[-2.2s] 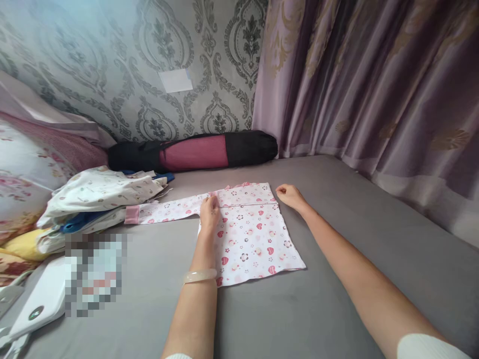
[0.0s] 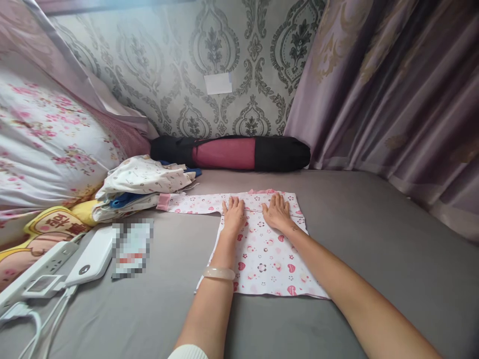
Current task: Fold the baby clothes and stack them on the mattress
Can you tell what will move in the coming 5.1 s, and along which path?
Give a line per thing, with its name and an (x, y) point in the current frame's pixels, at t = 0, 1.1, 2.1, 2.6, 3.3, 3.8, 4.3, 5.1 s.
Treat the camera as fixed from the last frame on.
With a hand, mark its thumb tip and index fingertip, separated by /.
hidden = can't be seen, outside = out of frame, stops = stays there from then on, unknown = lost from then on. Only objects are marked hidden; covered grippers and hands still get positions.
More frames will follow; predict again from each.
left hand: (239, 213)/(244, 202) (256, 211)/(254, 203) (216, 197)/(218, 193) (184, 204)/(182, 200) (167, 203)/(164, 202) (173, 200)/(171, 200) (175, 194)/(174, 193) (174, 177)/(173, 169)
right hand: (264, 204)/(274, 195) (266, 201)/(266, 192) (244, 202)/(249, 192) (226, 207)/(230, 196) (224, 210)/(228, 199) (224, 210)/(228, 199) (227, 200)/(226, 201) (222, 206)/(225, 199)

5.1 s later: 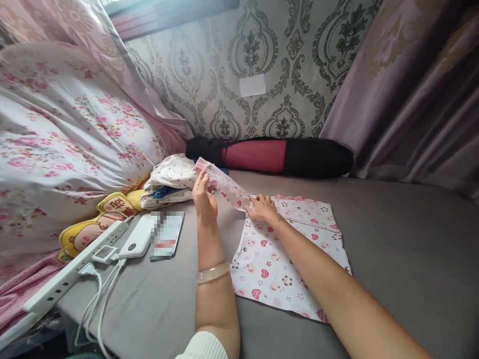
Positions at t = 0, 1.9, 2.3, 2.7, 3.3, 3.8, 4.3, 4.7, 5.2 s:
white baby shirt with pink print: (284, 245) (296, 253) stops
left hand: (207, 176)/(206, 169) (287, 209)/(290, 205) (260, 213)/(266, 206) (259, 214)/(266, 206) (283, 214)/(285, 205) (282, 210)/(273, 201) (285, 208)/(278, 201) (285, 210)/(283, 200) (280, 207)/(277, 199)

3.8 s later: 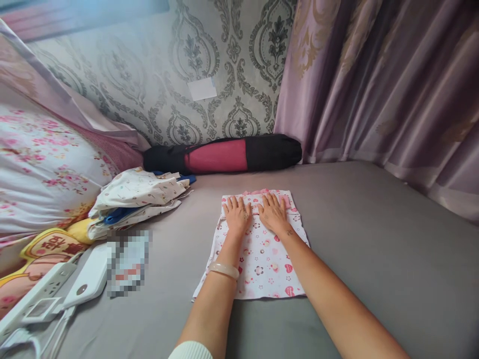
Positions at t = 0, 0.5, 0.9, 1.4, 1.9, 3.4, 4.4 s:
left hand: (249, 205)/(241, 198) (251, 203)/(245, 197) (252, 204)/(250, 195) (247, 202)/(244, 195) (242, 202)/(239, 195) (253, 209)/(252, 199) (257, 279)/(258, 264)
right hand: (259, 205)/(262, 196) (258, 202)/(261, 194) (257, 203)/(255, 193) (263, 199)/(263, 190) (268, 197)/(269, 188) (260, 207)/(257, 197) (293, 260)/(282, 256)

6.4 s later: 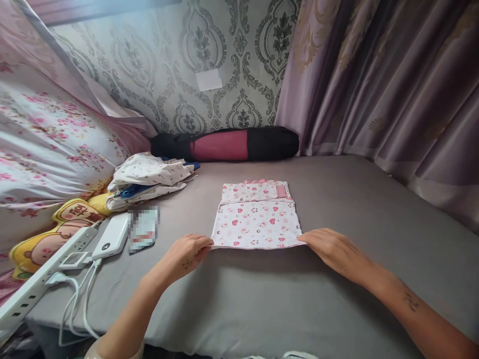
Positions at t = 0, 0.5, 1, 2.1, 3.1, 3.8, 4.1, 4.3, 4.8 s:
white baby shirt with pink print: (257, 215) (256, 205) (255, 197) stops
left hand: (208, 247)/(213, 250) (217, 197)/(216, 202) (220, 184)/(221, 186) (248, 192)/(248, 185) (239, 192)/(230, 187) (234, 192)/(225, 186) (236, 188)/(228, 182) (238, 191)/(231, 186) (239, 189)/(232, 184)
right hand: (313, 243)/(299, 245) (292, 199)/(293, 204) (286, 184)/(287, 185) (254, 193)/(251, 185) (265, 192)/(270, 183) (276, 190)/(281, 184) (272, 188)/(277, 180) (272, 190)/(276, 183) (270, 189)/(272, 182)

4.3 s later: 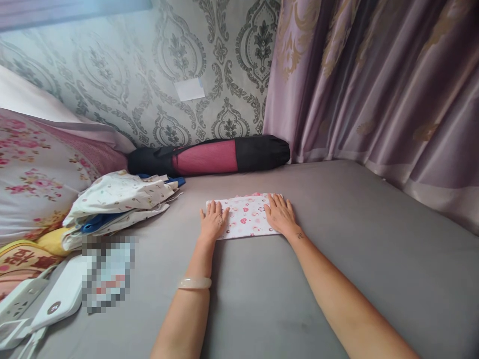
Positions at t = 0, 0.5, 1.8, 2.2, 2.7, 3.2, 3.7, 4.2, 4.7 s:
left hand: (228, 209)/(220, 203) (229, 207)/(221, 201) (246, 214)/(238, 205) (226, 206)/(226, 201) (207, 207)/(208, 202) (200, 206)/(204, 202) (197, 213)/(200, 206) (197, 218)/(201, 208) (195, 219)/(199, 208)
right hand: (266, 206)/(269, 196) (263, 204)/(265, 195) (254, 211)/(254, 200) (239, 211)/(241, 199) (235, 210)/(239, 200) (229, 209)/(233, 199) (219, 211)/(223, 200) (212, 211)/(214, 201) (208, 212)/(209, 202)

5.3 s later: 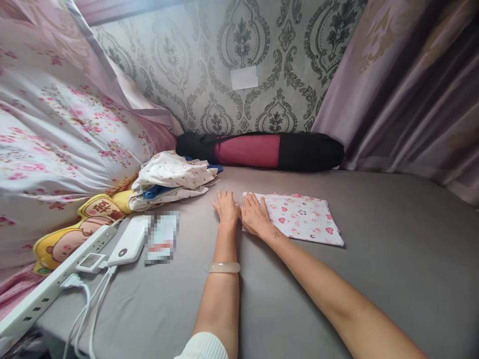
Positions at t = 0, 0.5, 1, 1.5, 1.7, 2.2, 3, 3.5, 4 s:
left hand: (230, 202)/(235, 194) (232, 203)/(237, 194) (235, 204)/(241, 196) (252, 207)/(259, 198) (260, 210)/(266, 201) (271, 207)/(272, 204) (279, 211)/(274, 208) (287, 217)/(277, 206) unknown
right hand: (242, 207)/(244, 196) (242, 214)/(244, 203) (259, 213)/(260, 201) (271, 207)/(271, 196) (272, 209)/(273, 198) (284, 204)/(286, 195) (293, 214)/(295, 202) (303, 213)/(303, 201) (312, 212)/(315, 202)

